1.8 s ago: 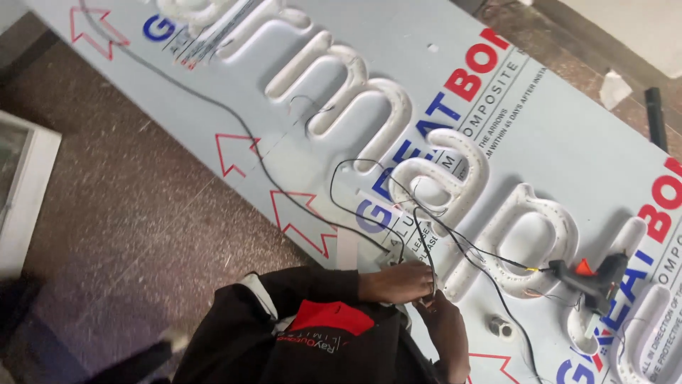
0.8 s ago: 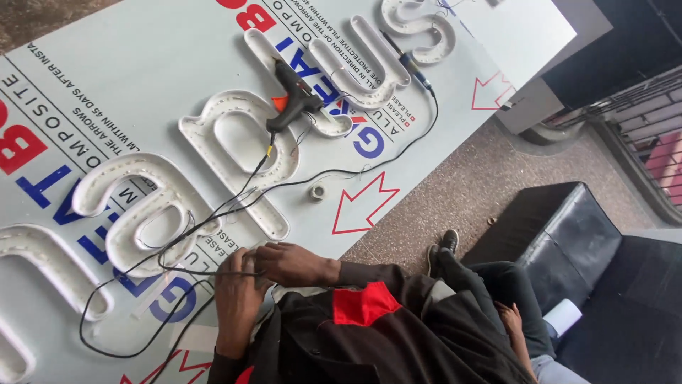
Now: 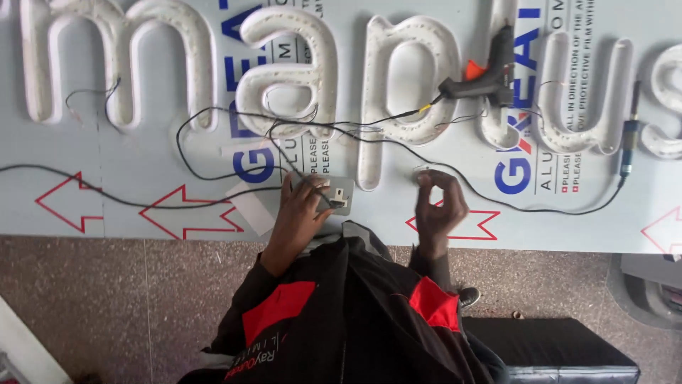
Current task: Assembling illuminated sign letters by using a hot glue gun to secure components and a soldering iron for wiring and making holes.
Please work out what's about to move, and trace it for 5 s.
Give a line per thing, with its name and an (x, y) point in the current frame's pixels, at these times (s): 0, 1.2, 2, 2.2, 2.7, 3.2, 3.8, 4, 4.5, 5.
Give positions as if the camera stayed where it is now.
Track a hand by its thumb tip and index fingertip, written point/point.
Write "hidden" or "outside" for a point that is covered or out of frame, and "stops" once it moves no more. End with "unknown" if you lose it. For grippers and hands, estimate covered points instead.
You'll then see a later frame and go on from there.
black power plug: (335, 203) (336, 208) (337, 210) (336, 210) (339, 211) (340, 204) (338, 203) (347, 190) (338, 194) (342, 209)
left hand: (333, 212)/(329, 190) (339, 210)/(334, 205) (337, 209)/(333, 205) (336, 207)/(332, 204) (336, 206)/(336, 203) (337, 207)/(335, 202) (331, 216)/(328, 184) stops
right hand: (425, 175)/(424, 181) (344, 186)/(343, 186) (340, 187)/(342, 196) (340, 189)/(341, 195) (336, 194)/(337, 201) (344, 193)/(344, 189) (328, 212)/(345, 205) (335, 199)/(342, 190) (333, 202)/(332, 195) (334, 211)/(341, 210)

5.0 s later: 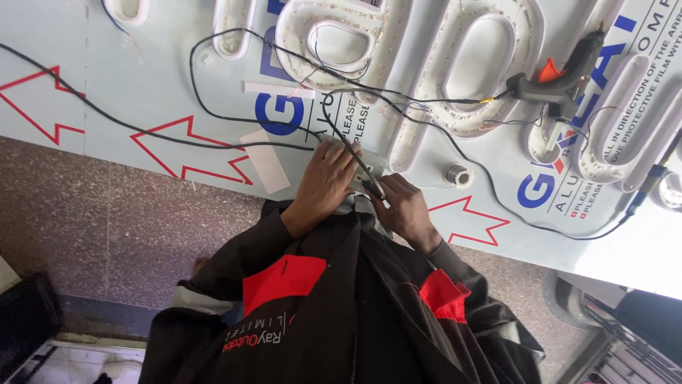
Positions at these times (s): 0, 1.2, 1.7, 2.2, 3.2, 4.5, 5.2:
blue-handled soldering iron: (651, 180) (651, 180) (651, 180) (651, 180) (651, 180) (419, 143) (512, 118)
black power plug: (374, 189) (374, 193) (369, 186) (368, 171) (360, 183) stops
left hand: (349, 189)/(359, 154) (367, 189)/(361, 184) (365, 183)/(356, 185) (365, 183)/(358, 175) (372, 187)/(370, 177) (380, 187)/(362, 181) (376, 186)/(357, 184)
right hand: (365, 189)/(373, 189) (370, 190)/(375, 184) (374, 194)/(371, 184) (367, 185)/(371, 171) (631, 197)/(624, 188) (441, 115)/(428, 131) (560, 112)/(532, 123)

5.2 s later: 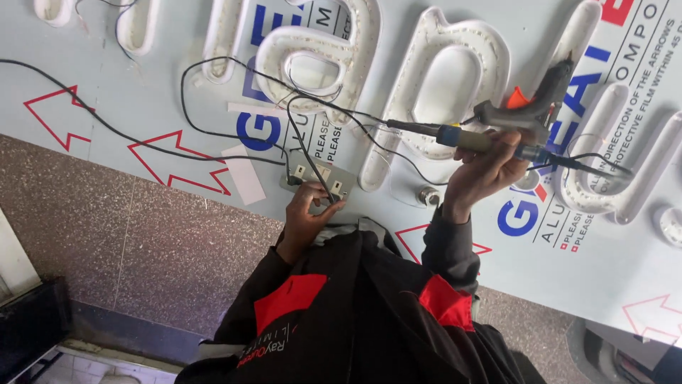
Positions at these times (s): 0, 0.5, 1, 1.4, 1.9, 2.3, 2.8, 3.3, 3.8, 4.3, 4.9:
blue-handled soldering iron: (465, 139) (369, 154) (359, 157) (365, 153) (368, 155) (369, 153) (382, 166) (380, 166) (378, 159) (439, 176) (501, 195)
left hand: (343, 203)/(325, 199) (345, 204)/(327, 199) (343, 204)/(325, 200) (343, 205)/(327, 201) (346, 207)/(335, 201) (345, 209)/(331, 206) (345, 209)/(332, 204) (344, 210)/(329, 208) (342, 211)/(331, 207) (341, 209)/(332, 198) (346, 207)/(337, 191)
right hand: (506, 132)/(482, 142) (378, 124)/(376, 140) (352, 133)/(358, 148) (364, 126)/(368, 140) (355, 139)/(361, 156) (360, 140)/(364, 160) (361, 161)/(363, 167) (361, 156)/(367, 175) (359, 154)/(366, 169) (436, 159)/(435, 171) (488, 193)/(479, 199)

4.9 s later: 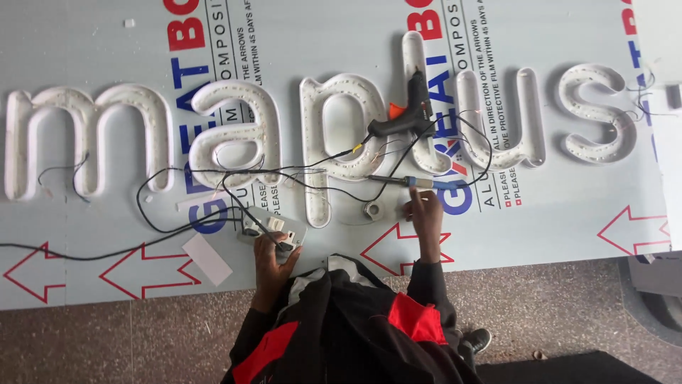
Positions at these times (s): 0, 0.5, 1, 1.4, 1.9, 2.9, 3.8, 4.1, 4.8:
right hand: (411, 186)/(412, 196) (356, 209)/(363, 211) (369, 208)/(374, 215) (386, 194)/(388, 211) (379, 189)/(390, 211) (337, 190)/(340, 202) (319, 193)/(325, 205) (306, 189)/(303, 185) (326, 203)/(321, 204)

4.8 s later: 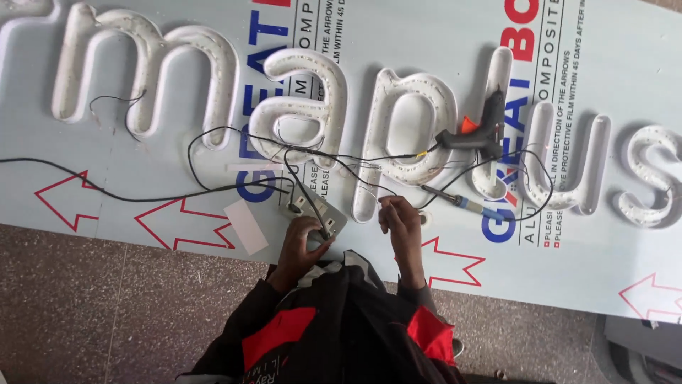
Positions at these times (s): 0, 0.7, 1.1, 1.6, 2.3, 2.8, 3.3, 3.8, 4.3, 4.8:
blue-handled soldering iron: (469, 205) (469, 205) (469, 205) (469, 205) (469, 205) (469, 205) (469, 205) (469, 205) (476, 208) (398, 193)
right hand: (386, 204)/(379, 203) (352, 200)/(352, 210) (362, 214)/(360, 220) (380, 207)/(376, 208) (369, 206)/(368, 210) (369, 207)/(368, 211) (340, 230)/(338, 222) (440, 210)/(444, 209) (483, 198)/(478, 208) (396, 182)/(398, 189)

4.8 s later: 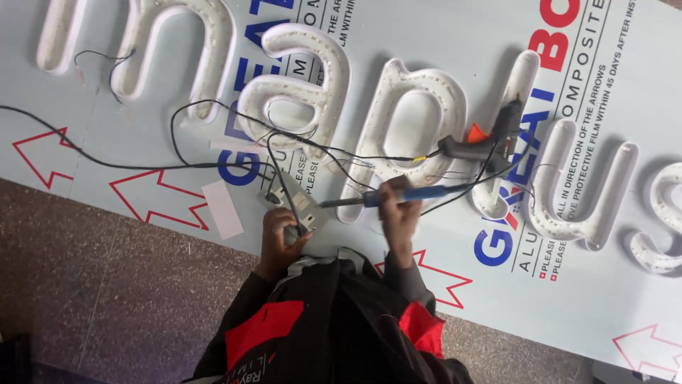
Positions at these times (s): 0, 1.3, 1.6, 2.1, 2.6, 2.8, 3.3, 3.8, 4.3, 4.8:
blue-handled soldering iron: (384, 197) (468, 217) stops
small white glue bottle: hidden (343, 148) (343, 148) (346, 149) (335, 194) (331, 199) (319, 200) (321, 205) (366, 99) hidden
right hand: (384, 185)/(385, 193) (451, 206)/(450, 217) (351, 150)/(357, 147) (340, 145)/(348, 143) (328, 187)/(329, 185) (323, 196)/(327, 196) (309, 197)/(319, 196) (311, 202)/(321, 200) (371, 105)/(372, 100) (293, 69)/(291, 34)

